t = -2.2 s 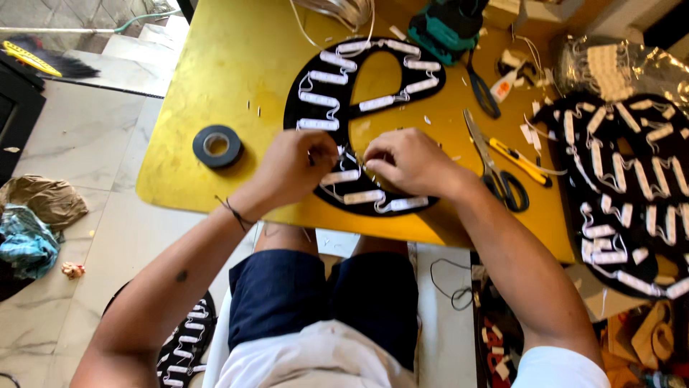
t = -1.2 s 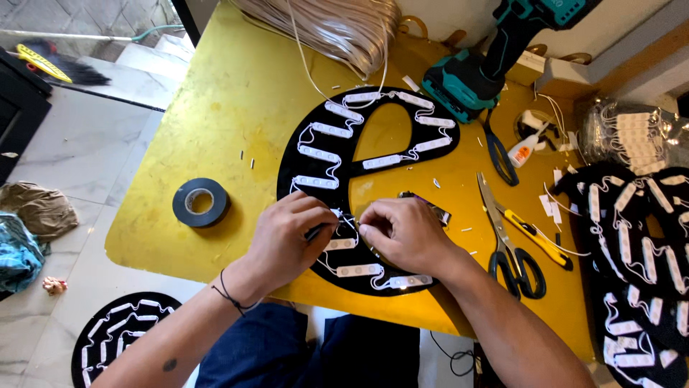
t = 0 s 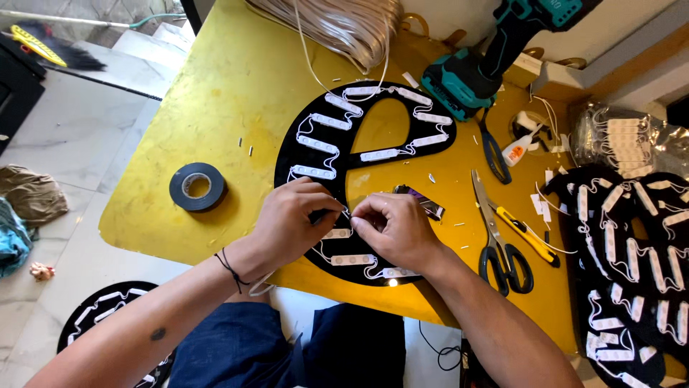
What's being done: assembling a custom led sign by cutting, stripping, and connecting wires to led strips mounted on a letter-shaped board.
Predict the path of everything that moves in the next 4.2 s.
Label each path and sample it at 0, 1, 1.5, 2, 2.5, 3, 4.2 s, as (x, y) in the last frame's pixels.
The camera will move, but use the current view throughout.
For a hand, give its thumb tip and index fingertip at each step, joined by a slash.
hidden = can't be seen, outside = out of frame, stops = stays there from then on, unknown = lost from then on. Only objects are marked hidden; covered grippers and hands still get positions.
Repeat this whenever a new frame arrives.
left hand: (334, 213)/(336, 215) (334, 212)/(341, 212) (340, 207)/(342, 208) (346, 206)/(343, 209) stops
right hand: (355, 219)/(352, 221) (356, 221)/(353, 214) (353, 215)/(352, 202) (355, 208)/(350, 197) (361, 207)/(359, 187) (356, 212)/(351, 215) (361, 214)/(344, 197)

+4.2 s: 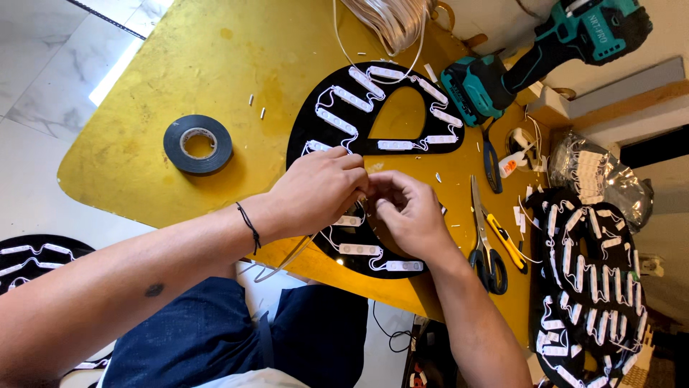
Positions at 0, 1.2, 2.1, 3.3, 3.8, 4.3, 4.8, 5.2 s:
right hand: (375, 203)/(360, 182) (370, 204)/(369, 166) (368, 201)/(372, 204) (372, 197)/(372, 193) (369, 206)/(358, 197) (362, 206)/(359, 202) stops

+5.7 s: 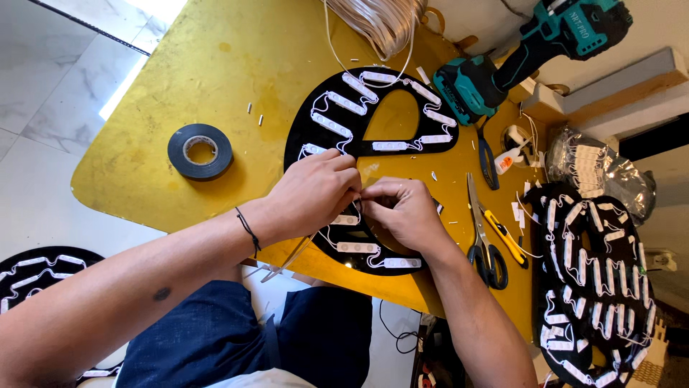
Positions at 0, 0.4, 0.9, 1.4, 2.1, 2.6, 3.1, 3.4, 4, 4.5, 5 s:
right hand: (358, 203)/(354, 198) (359, 204)/(354, 199) (358, 205)/(354, 199) (364, 195)/(362, 196) (368, 194)/(367, 191) (361, 202)/(363, 205) (361, 196)/(359, 199) (356, 201)/(365, 202) (366, 204)/(351, 197) (356, 208)/(349, 199) (354, 209)/(352, 202)

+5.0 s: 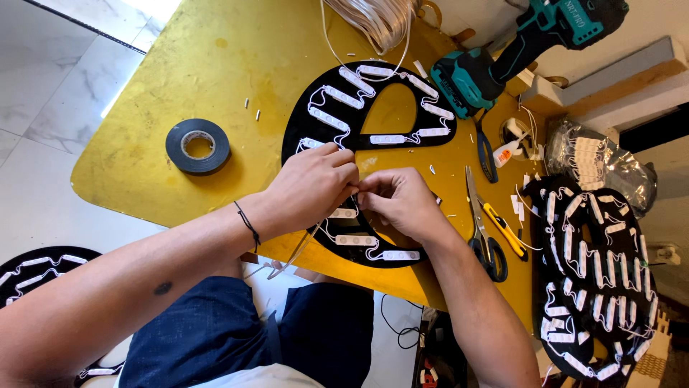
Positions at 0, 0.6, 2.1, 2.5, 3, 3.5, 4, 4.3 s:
left hand: (355, 186)/(347, 185) (356, 186)/(347, 186) (351, 199)/(349, 199) (349, 194)/(347, 193) (347, 201)/(347, 200) (347, 205)/(350, 201) (354, 190)/(347, 187) (354, 192)/(346, 191)
right hand: (354, 202)/(352, 196) (365, 197)/(360, 195) (365, 189)/(364, 195) (366, 188)/(365, 190) (367, 199)/(362, 196) (363, 194)/(358, 193) (368, 190)/(365, 193) (367, 191)/(365, 194)

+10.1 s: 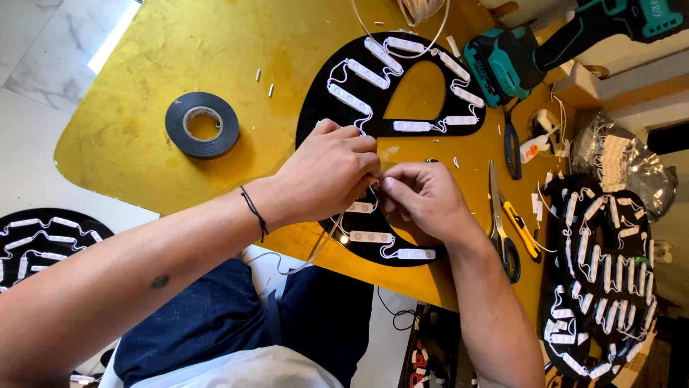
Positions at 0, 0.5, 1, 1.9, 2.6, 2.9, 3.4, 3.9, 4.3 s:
right hand: (386, 184)/(376, 191) (371, 188)/(378, 193) (378, 190)/(376, 190) (378, 190)/(368, 191) (374, 192)/(373, 189) (377, 192)/(384, 193) stops

